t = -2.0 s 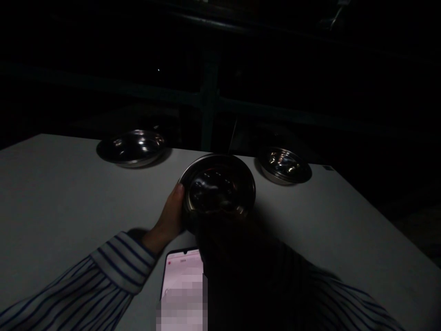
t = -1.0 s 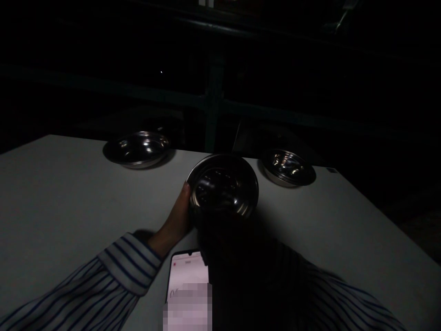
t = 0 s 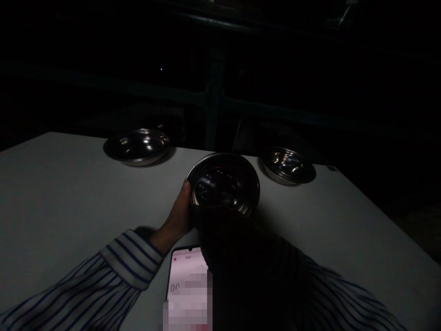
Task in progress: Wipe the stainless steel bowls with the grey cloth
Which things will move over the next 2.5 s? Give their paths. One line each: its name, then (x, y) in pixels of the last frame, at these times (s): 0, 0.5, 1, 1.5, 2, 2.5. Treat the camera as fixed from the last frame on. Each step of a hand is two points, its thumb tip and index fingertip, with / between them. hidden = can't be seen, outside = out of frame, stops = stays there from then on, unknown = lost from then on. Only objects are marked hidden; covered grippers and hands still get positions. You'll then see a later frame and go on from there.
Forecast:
grey cloth: (201, 217) (203, 217) (200, 218) (203, 221) (221, 219) (206, 216)
right hand: (210, 234)/(200, 224) (217, 229)/(208, 222) (214, 231)/(202, 219) (214, 235)/(203, 221) (223, 242)/(214, 226) (203, 248)/(194, 230)

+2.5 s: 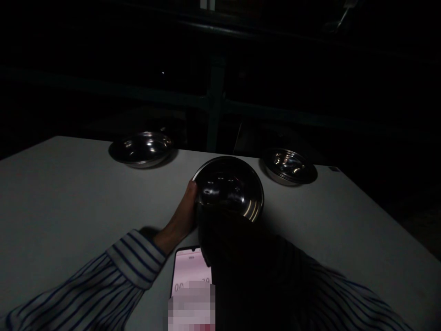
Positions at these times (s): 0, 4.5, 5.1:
grey cloth: (208, 217) (236, 185) (237, 185)
right hand: (205, 248)/(197, 231) (242, 186)/(234, 189) (243, 183)/(234, 186)

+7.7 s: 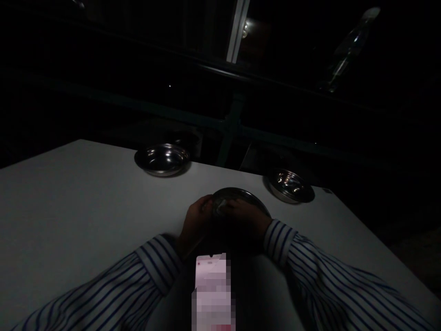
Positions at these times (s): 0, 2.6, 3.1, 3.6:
right hand: (229, 222)/(219, 212) (223, 224)/(213, 221) (231, 208)/(228, 209) (223, 210)/(217, 210)

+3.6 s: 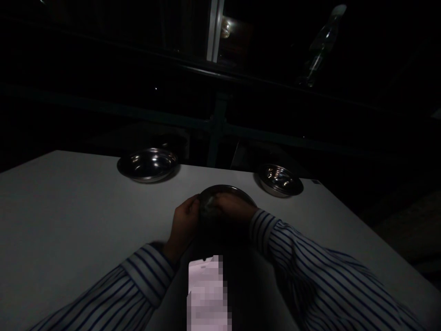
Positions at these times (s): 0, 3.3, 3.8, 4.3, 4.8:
grey cloth: (209, 208) (205, 214) (219, 206) (210, 206) (213, 212)
right hand: (216, 212)/(210, 213) (211, 217)/(206, 217) (223, 208)/(221, 210) (216, 214)/(211, 215) (218, 228)/(208, 228)

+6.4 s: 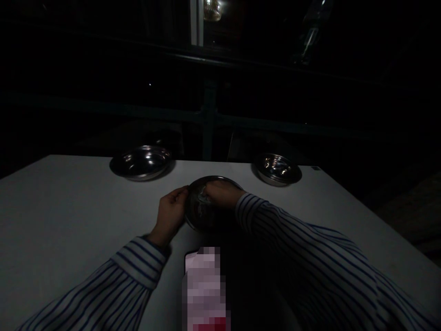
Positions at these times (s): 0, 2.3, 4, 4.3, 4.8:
grey cloth: (203, 197) hidden hidden (190, 208) (200, 200)
left hand: (190, 190)/(191, 187) (185, 190)/(190, 188) (182, 191)/(185, 189) stops

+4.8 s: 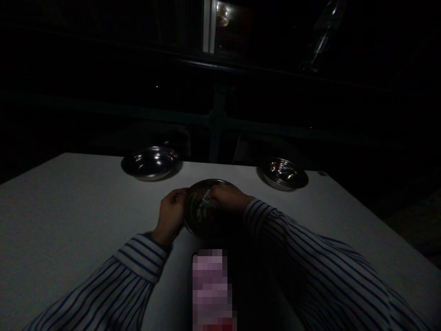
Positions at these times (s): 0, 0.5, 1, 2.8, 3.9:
grey cloth: (206, 201) (195, 212) (199, 214) (193, 213) (189, 210)
right hand: (212, 202)/(210, 204) (199, 217)/(195, 217) (202, 227)/(196, 226) (197, 221)/(190, 222) (194, 214)/(187, 216)

